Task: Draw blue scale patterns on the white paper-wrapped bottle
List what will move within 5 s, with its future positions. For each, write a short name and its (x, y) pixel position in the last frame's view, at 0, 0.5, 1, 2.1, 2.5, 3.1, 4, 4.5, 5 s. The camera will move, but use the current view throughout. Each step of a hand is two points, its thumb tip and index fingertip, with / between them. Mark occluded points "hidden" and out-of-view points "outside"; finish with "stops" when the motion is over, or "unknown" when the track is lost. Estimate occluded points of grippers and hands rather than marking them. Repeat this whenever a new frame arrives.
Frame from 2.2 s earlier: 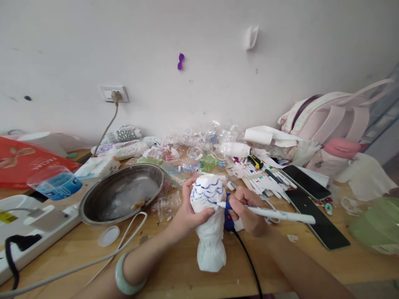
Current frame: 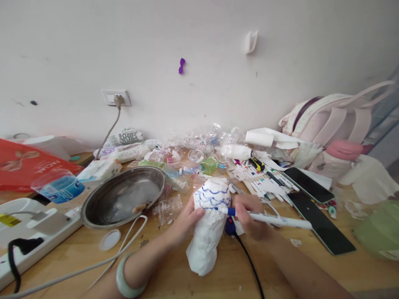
white marker with blue tip: (265, 218) (264, 232) (271, 223) (277, 211) (278, 213) (260, 247) (269, 242) (270, 234) (264, 238)
left hand: (203, 209)/(210, 188) (212, 210)/(207, 188) (211, 208)/(208, 187) (212, 217)/(213, 188) (212, 217)/(209, 187) (211, 220)/(209, 185) (206, 212)/(209, 182) (201, 207)/(210, 187) (214, 212)/(213, 188)
right hand: (232, 203)/(246, 220) (228, 210)/(239, 225) (235, 205)/(247, 221) (245, 195)/(254, 217) (247, 196)/(253, 216) (227, 218)/(235, 232) (230, 219)/(240, 231) (234, 213)/(242, 226) (232, 210)/(240, 224)

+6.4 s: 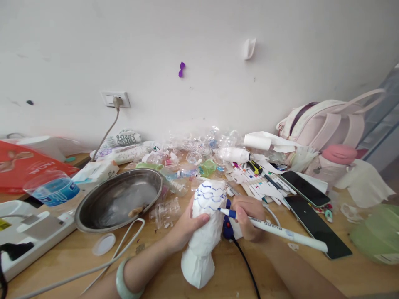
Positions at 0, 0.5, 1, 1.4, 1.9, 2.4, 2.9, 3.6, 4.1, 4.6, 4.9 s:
white marker with blue tip: (271, 228) (273, 224) (255, 231) (250, 236) (254, 231) (255, 224) (256, 214) (257, 210) (261, 221) (248, 238) (249, 238)
left hand: (210, 214)/(210, 188) (208, 214)/(207, 188) (204, 202)/(210, 193) (208, 207)/(213, 196) (207, 205)/(211, 196) (206, 202)/(213, 198) (203, 204)/(218, 214) (202, 203)/(222, 217) (200, 197)/(223, 216) (206, 203)/(215, 199) (204, 202)/(215, 202)
right hand: (237, 207)/(243, 226) (240, 202)/(244, 222) (226, 210)/(226, 223) (220, 215)/(220, 222) (220, 207)/(232, 222) (223, 203)/(234, 222) (227, 198)/(234, 225) (229, 197)/(235, 223) (228, 199)/(233, 223) (218, 212)/(230, 227) (221, 212)/(229, 227)

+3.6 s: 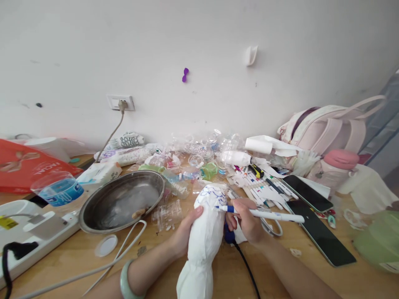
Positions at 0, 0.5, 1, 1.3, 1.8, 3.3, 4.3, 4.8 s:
white marker with blue tip: (259, 213) (263, 225) (251, 241) (252, 241) (261, 235) (261, 244) (269, 232) (259, 243)
left hand: (206, 206)/(224, 220) (204, 200)/(226, 219) (210, 206)/(217, 202) (207, 205)/(218, 205) (204, 205)/(221, 218) (204, 201)/(217, 209) (205, 199)/(220, 208) (210, 216)/(218, 205)
right hand: (232, 200)/(237, 226) (231, 203)/(235, 226) (221, 215)/(233, 230) (224, 215)/(232, 230) (228, 214)/(237, 231) (227, 217)/(235, 231) (234, 211)/(239, 228) (227, 218)/(236, 231)

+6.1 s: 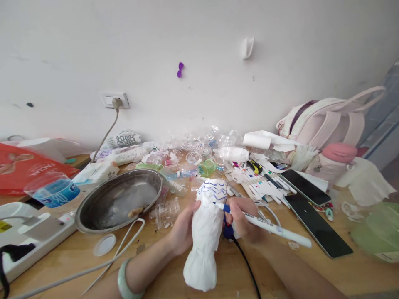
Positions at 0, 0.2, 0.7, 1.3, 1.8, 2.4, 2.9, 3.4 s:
white marker with blue tip: (263, 224) (258, 229) (254, 231) (262, 218) (257, 232) (255, 230) (255, 205) (258, 212)
left hand: (204, 201)/(219, 208) (205, 203)/(218, 205) (205, 203)/(217, 209) (197, 203)/(220, 220) (199, 204)/(215, 206) (203, 204)/(217, 217) (199, 208)/(222, 226) (201, 201)/(221, 212)
right hand: (229, 203)/(234, 224) (224, 206)/(235, 223) (222, 210)/(233, 226) (231, 201)/(233, 225) (224, 208)/(234, 224) (223, 208)/(232, 225) (231, 197)/(233, 219) (232, 196)/(231, 217)

